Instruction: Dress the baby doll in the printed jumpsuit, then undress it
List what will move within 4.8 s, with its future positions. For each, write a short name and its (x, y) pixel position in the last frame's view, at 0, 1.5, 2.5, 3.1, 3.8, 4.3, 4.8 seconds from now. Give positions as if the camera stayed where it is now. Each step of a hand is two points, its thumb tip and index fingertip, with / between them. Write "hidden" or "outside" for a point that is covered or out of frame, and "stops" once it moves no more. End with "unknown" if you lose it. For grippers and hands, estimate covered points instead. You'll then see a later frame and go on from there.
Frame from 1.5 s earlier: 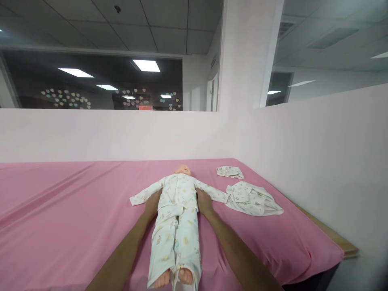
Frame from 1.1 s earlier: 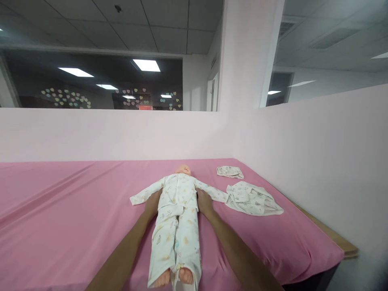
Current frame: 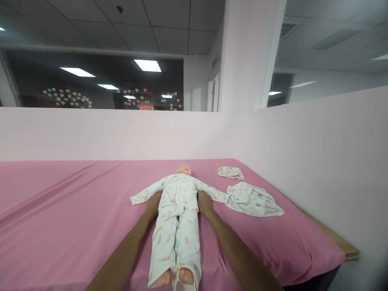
left hand: (166, 198)/(166, 194) (168, 199)/(165, 185) (168, 197)/(167, 189) (167, 197)/(163, 187) (166, 192)/(165, 185) (163, 193)/(163, 193) (164, 196)/(164, 187)
right hand: (197, 195)/(195, 196) (197, 195)/(195, 192) (197, 194)/(194, 192) (198, 194)/(194, 191) (197, 194)/(194, 191) (197, 194)/(194, 192) (197, 194)/(195, 188)

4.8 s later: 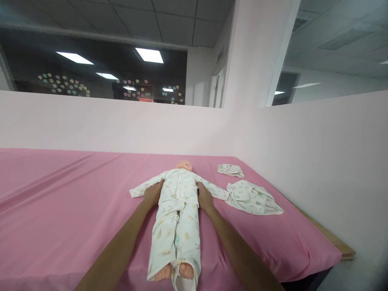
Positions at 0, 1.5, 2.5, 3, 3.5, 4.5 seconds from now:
left hand: (164, 190)/(164, 182) (182, 172)/(180, 173) (182, 174)/(177, 173) (181, 177)/(178, 173) (179, 177)/(178, 172) (186, 178)/(186, 177)

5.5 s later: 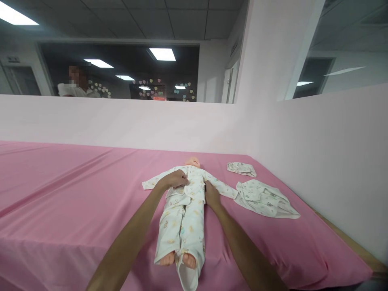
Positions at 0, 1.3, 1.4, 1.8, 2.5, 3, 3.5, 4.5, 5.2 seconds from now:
baby doll: (186, 205) (188, 208) (188, 208) (188, 207) (188, 204) (188, 204) (190, 202) (193, 195) (189, 205)
printed long-sleeved baby top: (189, 184) (189, 183) (188, 183) (189, 185) (189, 183) (189, 181) (169, 183) (171, 185) (165, 189)
right hand: (205, 188)/(203, 184) (204, 187)/(202, 185) (204, 187)/(203, 185) (203, 186)/(202, 185) (201, 175)/(201, 179) (225, 181)/(226, 185) (177, 170)/(177, 167) (179, 163)/(177, 158) (211, 169)/(212, 170)

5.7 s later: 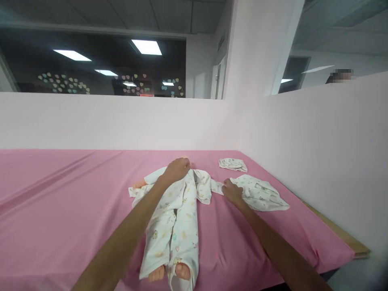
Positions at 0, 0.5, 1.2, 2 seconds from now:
printed long-sleeved baby top: (202, 184) (209, 186) (208, 190) (215, 190)
left hand: (187, 165)/(188, 169) (192, 177)/(194, 177) (204, 182)/(205, 178) (208, 178)/(209, 173)
right hand: (225, 186)/(223, 185) (245, 173)/(243, 172) (220, 180)/(221, 180) (230, 176)/(229, 179)

